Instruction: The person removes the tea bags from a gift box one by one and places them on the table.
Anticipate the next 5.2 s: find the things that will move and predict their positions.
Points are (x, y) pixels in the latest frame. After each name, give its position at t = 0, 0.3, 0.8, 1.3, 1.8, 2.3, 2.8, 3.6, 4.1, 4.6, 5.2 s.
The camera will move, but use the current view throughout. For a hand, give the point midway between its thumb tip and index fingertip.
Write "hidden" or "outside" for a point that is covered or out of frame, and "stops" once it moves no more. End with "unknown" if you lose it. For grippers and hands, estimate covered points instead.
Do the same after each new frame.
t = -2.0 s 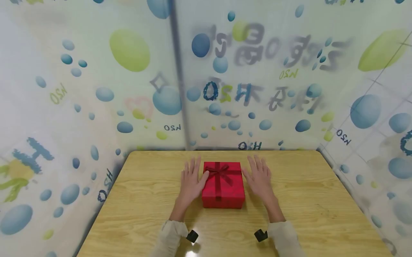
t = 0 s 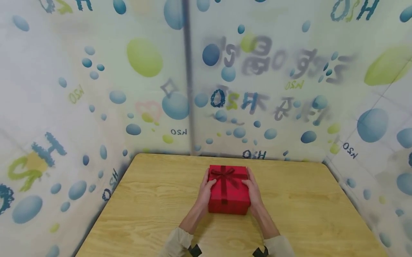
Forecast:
red gift box lid with ribbon bow: (229, 184) (228, 184) (228, 183) (228, 181) (223, 179) (212, 176) (197, 176) (180, 177) (175, 181) (175, 184) (175, 184)
left hand: (208, 173) (208, 173) (206, 175) (204, 172) (200, 170) (188, 169) (173, 170) (156, 174) (151, 177) (153, 181) (153, 183)
right hand: (242, 173) (242, 174) (246, 176) (246, 173) (241, 173) (226, 174) (210, 176) (189, 182) (183, 187) (183, 192) (183, 191)

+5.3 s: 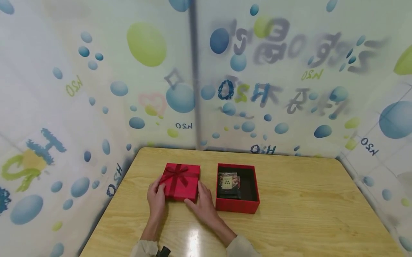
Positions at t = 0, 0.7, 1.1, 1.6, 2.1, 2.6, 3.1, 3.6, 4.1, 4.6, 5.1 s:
left hand: (158, 180) (160, 181) (158, 182) (157, 182) (156, 181) (173, 166) (206, 163) (216, 170) stops
right hand: (189, 188) (190, 188) (189, 188) (186, 187) (187, 186) (219, 172) (235, 171) (235, 172) (231, 178) (231, 177) (229, 182)

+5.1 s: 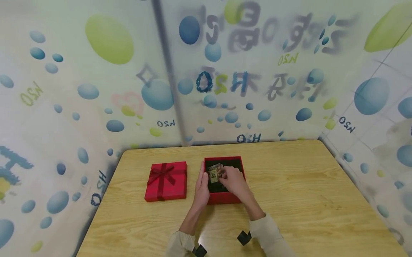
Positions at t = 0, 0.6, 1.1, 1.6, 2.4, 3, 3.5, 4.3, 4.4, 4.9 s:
dark tea bag with pale yellow label: (216, 175) (214, 172) (214, 169) (212, 167) (231, 156) (240, 155) (247, 153) (251, 158) (251, 159) (253, 163)
right hand: (217, 177) (216, 172) (216, 170) (215, 167) (237, 154) (246, 153) (253, 152) (256, 158) (256, 159) (257, 162)

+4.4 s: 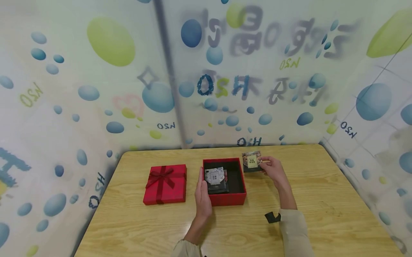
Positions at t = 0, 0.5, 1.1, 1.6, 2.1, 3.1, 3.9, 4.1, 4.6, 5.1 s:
right hand: (257, 162) (258, 166) (261, 167) (261, 168) (261, 168) (261, 166) (258, 159) (254, 158) (243, 158) (235, 160)

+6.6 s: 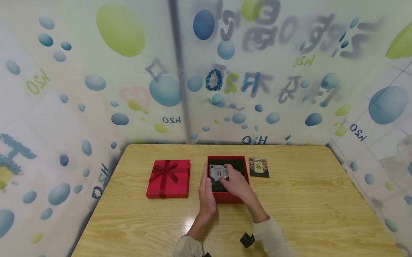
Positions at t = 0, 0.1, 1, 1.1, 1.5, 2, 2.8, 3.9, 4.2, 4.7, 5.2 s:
white and black patterned tea bag: (218, 176) (219, 176) (218, 176) (218, 176) (217, 174) (217, 173) (218, 168) (245, 156) (250, 156) (264, 153) (272, 156)
right hand: (219, 172) (219, 172) (220, 169) (220, 169) (218, 173) (218, 173) (220, 166) (249, 154) (256, 154) (270, 152) (278, 156)

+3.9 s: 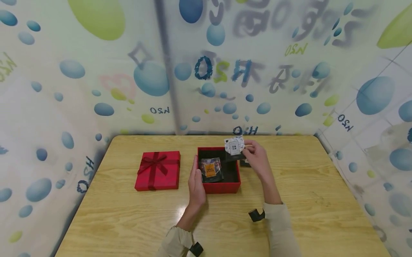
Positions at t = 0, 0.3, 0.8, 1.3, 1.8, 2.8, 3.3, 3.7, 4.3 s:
white and black patterned tea bag: (235, 148) (240, 148) (254, 145) (262, 148) (265, 153) (268, 157) stops
right hand: (240, 146) (246, 146) (260, 144) (268, 147) (270, 152) (276, 157) stops

